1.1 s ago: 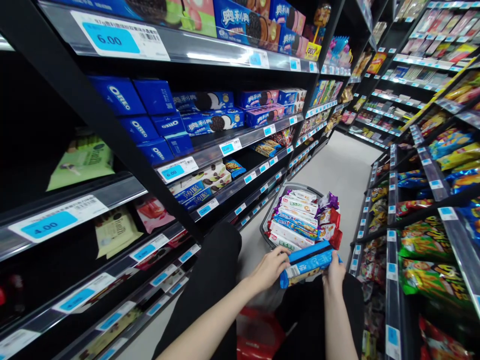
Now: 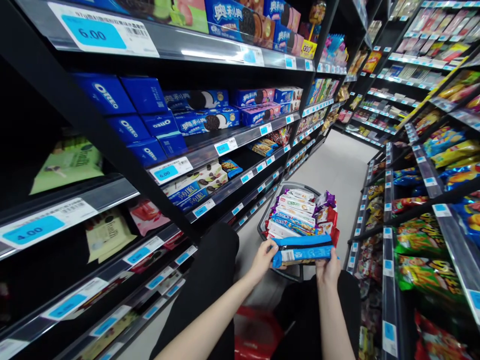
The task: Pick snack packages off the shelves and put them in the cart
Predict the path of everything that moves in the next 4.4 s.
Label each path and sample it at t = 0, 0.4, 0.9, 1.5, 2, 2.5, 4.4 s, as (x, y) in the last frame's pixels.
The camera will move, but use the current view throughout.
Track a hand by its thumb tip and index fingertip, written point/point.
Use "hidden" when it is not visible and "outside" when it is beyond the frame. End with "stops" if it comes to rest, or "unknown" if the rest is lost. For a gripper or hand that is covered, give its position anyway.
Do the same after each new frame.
blue Chips Ahoy cookie pack: (302, 251) (293, 242) (290, 244) (289, 244) (288, 250) (286, 245) (294, 245)
left hand: (279, 244)/(276, 250) (270, 235)/(263, 240) (263, 229)/(262, 233) (259, 226)/(256, 234) (254, 234)/(275, 250) (254, 236)/(259, 223) (260, 230)/(265, 233)
right hand: (331, 246)/(330, 246) (322, 244)/(326, 250) (322, 243)/(318, 241) (325, 244)/(326, 255) (315, 252)/(318, 257) (319, 244)/(316, 245) (325, 240)/(322, 244)

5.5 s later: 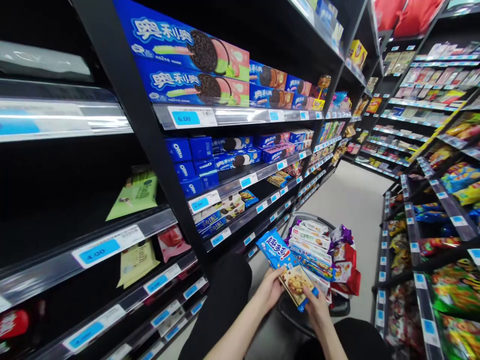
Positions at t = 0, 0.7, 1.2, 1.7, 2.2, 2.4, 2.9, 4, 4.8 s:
blue Chips Ahoy cookie pack: (288, 267) (302, 280) (301, 278) (309, 277) (311, 279) (308, 278) (303, 283) (304, 278) (297, 288)
left hand: (285, 268)/(287, 263) (270, 260)/(271, 269) (271, 258)/(272, 261) (272, 263)/(272, 264) (272, 265)/(275, 259) (276, 259)/(276, 267) (273, 263)/(272, 269) (280, 263)/(272, 264) (297, 301)/(294, 268)
right hand: (305, 285)/(304, 276) (338, 283)/(332, 286) (337, 282)/(330, 283) (346, 294)/(345, 288) (349, 299)/(347, 294) (344, 287)/(343, 287) (337, 288)/(338, 292) (334, 282)/(336, 287) (311, 292)/(317, 277)

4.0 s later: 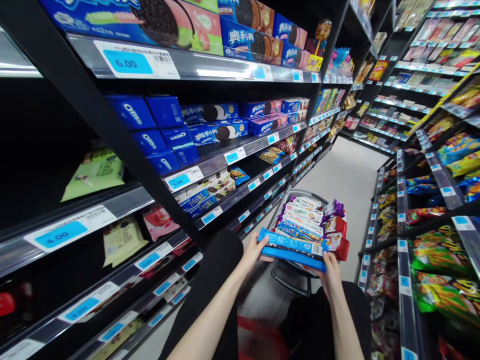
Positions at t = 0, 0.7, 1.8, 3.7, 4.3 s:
blue Chips Ahoy cookie pack: (293, 250) (285, 259) (295, 264) (273, 149) (299, 238)
left hand: (269, 238)/(262, 239) (285, 270)/(283, 242) (269, 245)/(275, 245) (269, 152)/(266, 153) (254, 214)/(256, 223)
right hand: (321, 252)/(323, 255) (298, 262)/(305, 249) (322, 273)/(326, 259) (328, 242)/(321, 243) (348, 269)/(333, 236)

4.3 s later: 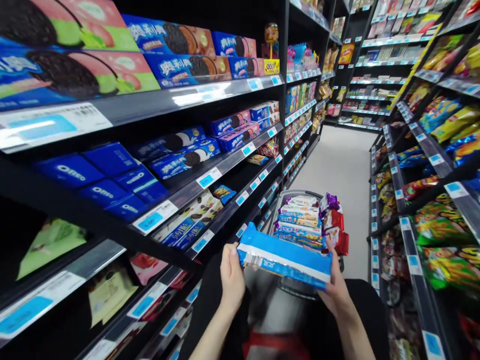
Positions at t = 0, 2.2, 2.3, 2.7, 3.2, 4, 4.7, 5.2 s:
blue Chips Ahoy cookie pack: (285, 259) (279, 277) (281, 281) (286, 278) (296, 281) (292, 292) (291, 299) (286, 294)
left hand: (233, 245)/(238, 253) (246, 281)/(247, 258) (248, 279)/(249, 256) (254, 277)/(257, 258) (262, 280)/(264, 274) (266, 278)/(265, 283) (265, 280)/(262, 282) (262, 275)/(259, 277)

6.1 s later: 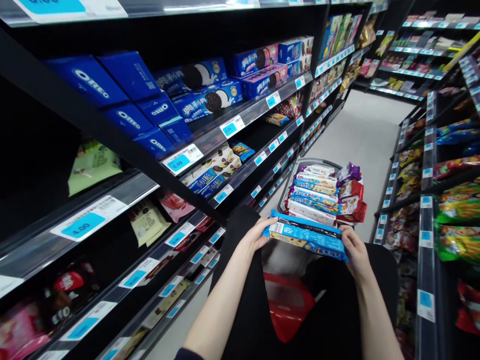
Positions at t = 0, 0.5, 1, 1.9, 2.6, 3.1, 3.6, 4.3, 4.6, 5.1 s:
blue Chips Ahoy cookie pack: (306, 237) (306, 231) (311, 230) (316, 231) (310, 233) (308, 229) (311, 228) (306, 251) (292, 220) (318, 224)
left hand: (280, 219)/(281, 217) (291, 229)/(283, 214) (284, 217)/(286, 211) (287, 228)/(286, 219) (281, 219)/(282, 212) (276, 208)/(281, 206) (275, 208)/(281, 210) (309, 246)/(311, 239) (293, 220)/(295, 212) (282, 211)/(285, 207)
right hand: (343, 234)/(344, 240) (324, 233)/(330, 223) (339, 233)/(338, 222) (345, 235)/(345, 228) (335, 250)/(340, 232) (347, 227)/(338, 219) (352, 228)/(344, 232) (341, 222)/(327, 222) (311, 237)/(309, 227) (358, 225)/(344, 219)

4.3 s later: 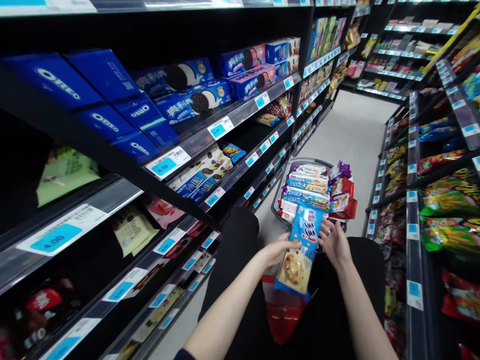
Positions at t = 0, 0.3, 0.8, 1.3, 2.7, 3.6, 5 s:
blue Chips Ahoy cookie pack: (299, 251) (285, 221) (311, 223) (307, 225) (312, 228) (305, 224) (304, 223)
left hand: (302, 246)/(304, 238) (286, 220)/(288, 212) (275, 212)/(278, 208) (273, 212)/(276, 212) (275, 216)/(272, 219) (271, 213)/(270, 218) (286, 224)/(275, 210)
right hand: (333, 220)/(319, 220) (304, 237)/(302, 227) (349, 222)/(336, 217) (347, 224)/(338, 229) (350, 232)/(347, 228) (343, 224)/(343, 228) (325, 230)/(335, 219)

